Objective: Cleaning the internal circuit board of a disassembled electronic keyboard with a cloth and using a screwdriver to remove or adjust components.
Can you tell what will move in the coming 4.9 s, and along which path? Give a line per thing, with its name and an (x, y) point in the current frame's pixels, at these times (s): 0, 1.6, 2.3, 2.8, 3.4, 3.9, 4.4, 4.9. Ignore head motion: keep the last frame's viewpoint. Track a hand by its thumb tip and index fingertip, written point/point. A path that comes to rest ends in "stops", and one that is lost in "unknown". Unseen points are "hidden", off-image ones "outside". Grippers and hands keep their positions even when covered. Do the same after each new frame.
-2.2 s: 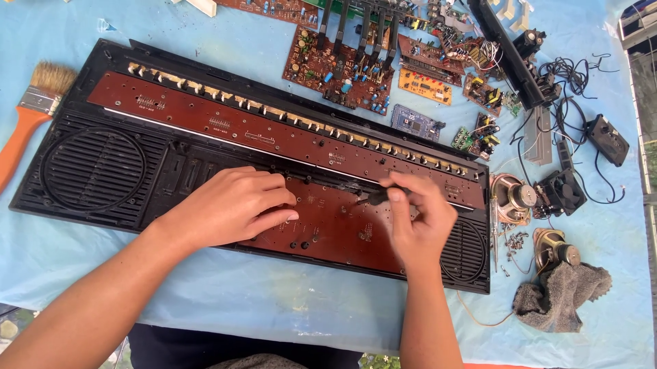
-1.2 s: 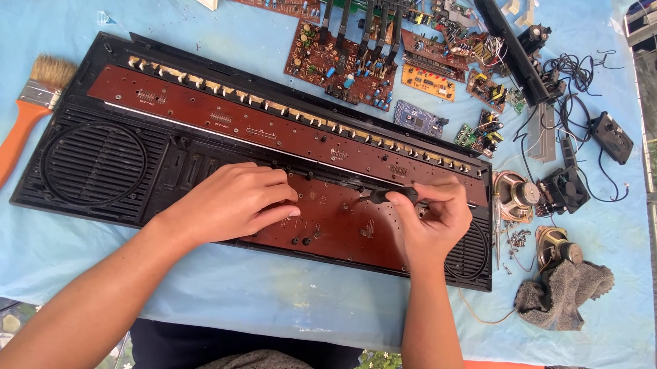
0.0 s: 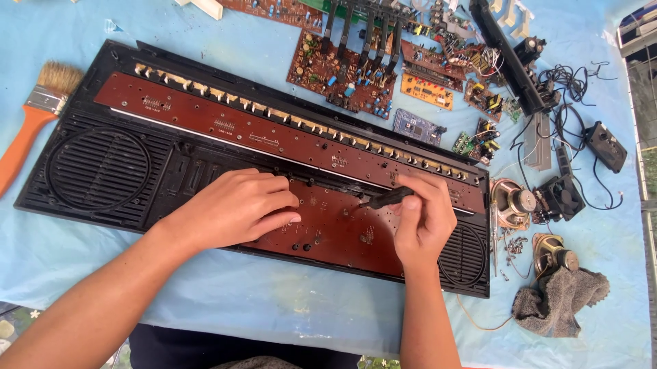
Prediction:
right hand: (413, 197)/(403, 179) (409, 194)/(404, 177) (408, 199)/(399, 178) (408, 195)/(407, 178) (388, 198)/(402, 186) (382, 198)/(393, 184) (391, 193)/(403, 185) (401, 190)/(403, 179)

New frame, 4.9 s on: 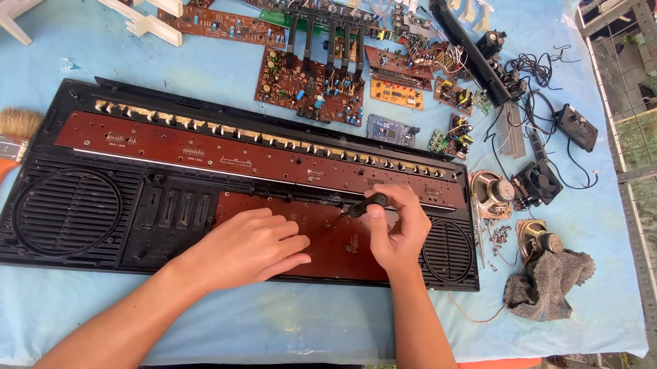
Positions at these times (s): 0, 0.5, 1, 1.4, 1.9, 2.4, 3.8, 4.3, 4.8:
right hand: (375, 202)/(376, 190) (384, 204)/(386, 189) (384, 202)/(384, 189) (388, 204)/(378, 185) (387, 203)/(374, 184) (367, 207)/(390, 198) (372, 203)/(379, 201) (381, 202)/(374, 191) (383, 201)/(375, 192)

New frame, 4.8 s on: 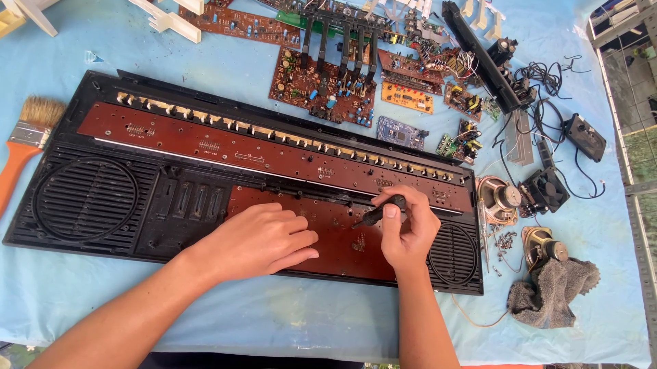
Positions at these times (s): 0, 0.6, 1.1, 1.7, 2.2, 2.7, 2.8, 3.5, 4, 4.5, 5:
right hand: (393, 203)/(386, 193) (395, 203)/(387, 195) (398, 204)/(386, 185) (387, 198)/(401, 182) (386, 198)/(400, 182) (383, 199)/(398, 181) (387, 201)/(393, 185) (391, 197)/(404, 189) (383, 209)/(396, 200) (389, 207)/(387, 194) (394, 200)/(397, 184)

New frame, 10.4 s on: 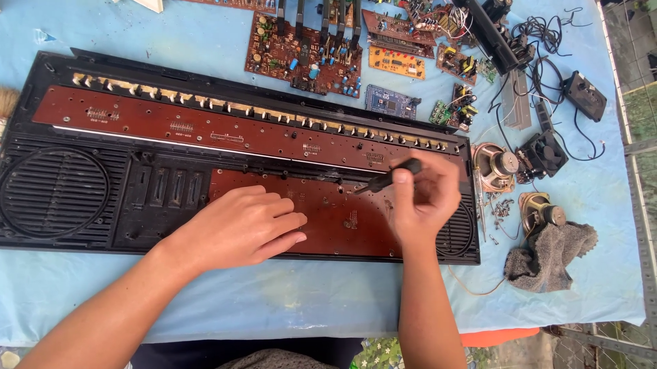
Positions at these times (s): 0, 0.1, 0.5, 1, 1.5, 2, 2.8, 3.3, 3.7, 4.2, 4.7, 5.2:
black-handled screwdriver: (385, 178) (390, 178) (383, 179) (381, 180) (376, 191) (373, 192) (370, 195) stops
left hand: (302, 234)/(282, 234) (303, 234)/(282, 234) (304, 233)/(282, 234) (306, 233)/(288, 232) (299, 244)/(287, 234) stops
right hand: (396, 170)/(409, 152) (403, 167)/(415, 151) (394, 163)/(404, 150) (389, 166)/(396, 153) (400, 173)/(394, 166) (391, 173)/(404, 171) (385, 175)/(397, 174) (386, 177)/(393, 173) (379, 179)/(386, 176) (387, 180)/(382, 170) stops

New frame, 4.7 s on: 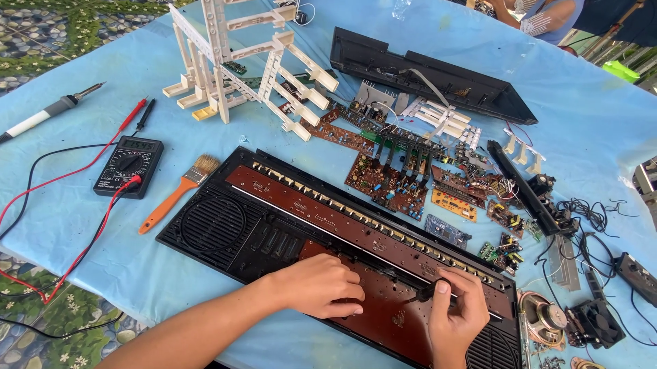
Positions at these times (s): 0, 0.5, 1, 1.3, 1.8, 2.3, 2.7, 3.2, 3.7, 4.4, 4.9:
black-handled screwdriver: (427, 292) (427, 293) (429, 291) (429, 293) (426, 294) (426, 294) (426, 292) (426, 290) (430, 282) (440, 281) (418, 292)
right hand: (444, 281)/(440, 273) (445, 280)/(441, 274) (446, 281)/(442, 273) (445, 281)/(439, 273) (442, 282)/(437, 274) (440, 281)/(444, 277) (425, 280)/(442, 284) (435, 282)/(430, 270) (440, 282)/(425, 267) (443, 280)/(431, 267) (420, 276)/(419, 265)

